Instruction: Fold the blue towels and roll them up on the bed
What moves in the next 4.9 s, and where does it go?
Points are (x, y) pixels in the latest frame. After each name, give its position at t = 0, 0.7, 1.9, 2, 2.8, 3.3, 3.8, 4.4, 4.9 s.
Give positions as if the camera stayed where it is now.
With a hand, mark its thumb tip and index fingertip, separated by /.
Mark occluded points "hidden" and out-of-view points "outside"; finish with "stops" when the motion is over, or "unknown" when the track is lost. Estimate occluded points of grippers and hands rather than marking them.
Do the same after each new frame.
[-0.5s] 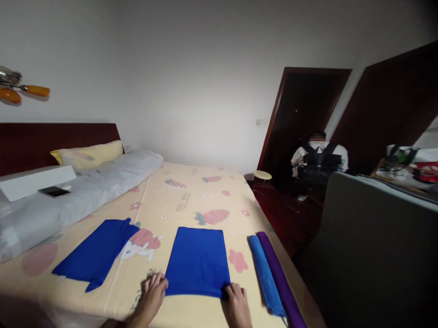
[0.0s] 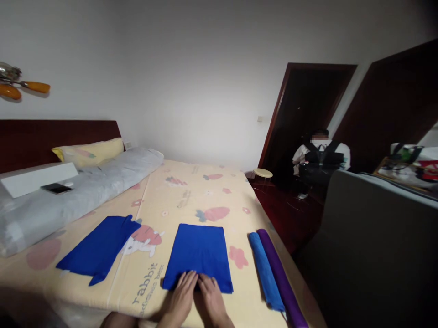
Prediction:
royal blue towel: (198, 257) (199, 259) (199, 262) (199, 263) (199, 262) (199, 268) (199, 262) stops
left hand: (185, 290)/(194, 276) (162, 288)/(176, 280) (176, 297)/(183, 280) (174, 294)/(180, 277) (165, 292)/(180, 282) (167, 300)/(182, 289) (173, 285)/(184, 273) (183, 289)/(194, 275) (183, 284)/(192, 270)
right hand: (204, 290)/(199, 278) (229, 292)/(223, 285) (218, 303)/(219, 284) (221, 301)/(223, 281) (221, 294)/(216, 286) (225, 304)/(213, 289) (219, 288)/(213, 275) (206, 293)/(202, 276) (211, 287)/(209, 272)

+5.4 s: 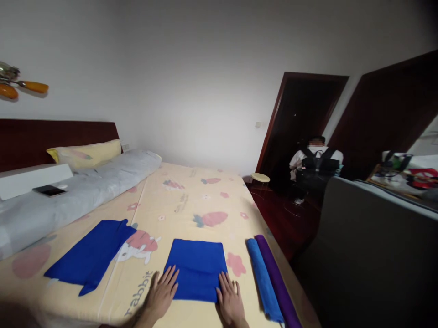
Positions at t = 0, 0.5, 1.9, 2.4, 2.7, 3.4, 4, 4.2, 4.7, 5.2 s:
royal blue towel: (196, 270) (196, 268) (196, 265) (196, 267) (197, 267) (196, 267) (195, 284) (194, 280) (195, 279) (195, 277)
left hand: (175, 284)/(180, 270) (185, 278)/(186, 263) (182, 291)/(194, 276) (183, 286)/(193, 274) (184, 274)/(184, 261) (160, 294)/(172, 281) (157, 301)/(166, 299) (159, 295)/(167, 287) (179, 291)/(183, 275) (190, 279)/(193, 267)
right hand: (217, 288)/(217, 274) (207, 279)/(210, 267) (203, 295)/(200, 279) (203, 288)/(199, 275) (209, 275)/(211, 263) (228, 298)/(221, 285) (229, 309)/(224, 306) (226, 301)/(222, 290) (211, 291)/(211, 278) (203, 280)/(201, 269)

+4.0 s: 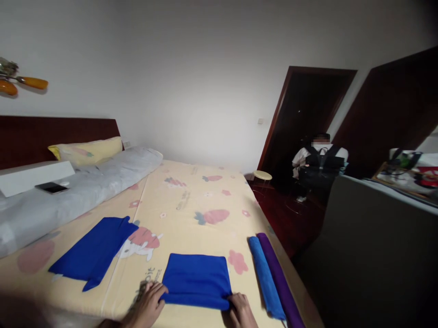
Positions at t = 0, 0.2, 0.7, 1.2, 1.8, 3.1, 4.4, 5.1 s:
royal blue towel: (196, 281) (196, 277) (196, 275) (196, 274) (198, 273) (197, 267) (196, 265) (195, 274)
left hand: (159, 297)/(168, 295) (161, 291)/(169, 283) (181, 287)/(185, 271) (192, 276)/(195, 264) (187, 270)/(188, 256) unknown
right hand: (230, 305)/(226, 302) (228, 297)/(224, 286) (213, 287)/(212, 275) (204, 277)/(203, 265) (214, 271)/(214, 259) (215, 278)/(210, 267) (219, 275)/(215, 260) (204, 283)/(199, 262)

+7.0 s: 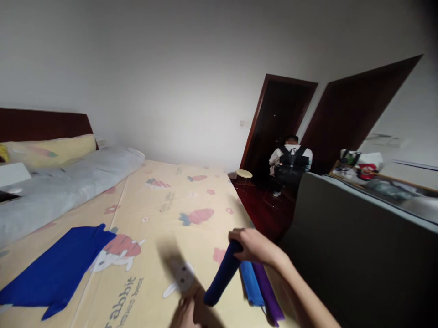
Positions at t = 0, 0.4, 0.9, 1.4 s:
royal blue towel: (224, 272) (255, 220) (251, 260) (252, 262)
left hand: outside/(201, 289) (198, 321)/(202, 295) (193, 316)/(201, 296) (190, 318)/(201, 296)
right hand: (233, 250)/(232, 245) (264, 218)/(264, 214) (258, 288)/(262, 284) (251, 291)/(265, 277)

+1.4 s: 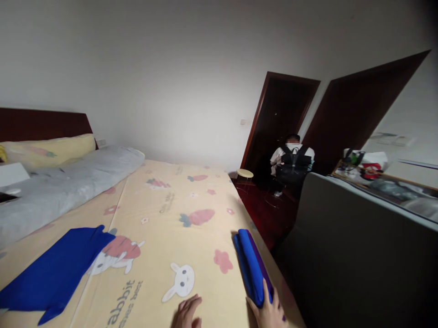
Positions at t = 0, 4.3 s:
royal blue towel: (58, 271) (164, 293)
left hand: (190, 322)/(201, 299) (193, 281)/(194, 278)
right hand: (253, 295)/(267, 281) (221, 294)/(218, 301)

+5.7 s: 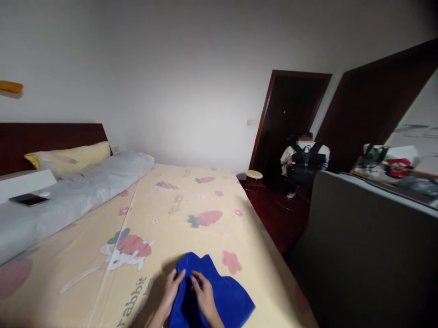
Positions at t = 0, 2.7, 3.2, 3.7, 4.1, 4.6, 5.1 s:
royal blue towel: (212, 295) hidden (193, 283) (192, 283) (193, 272) (191, 266) (192, 266)

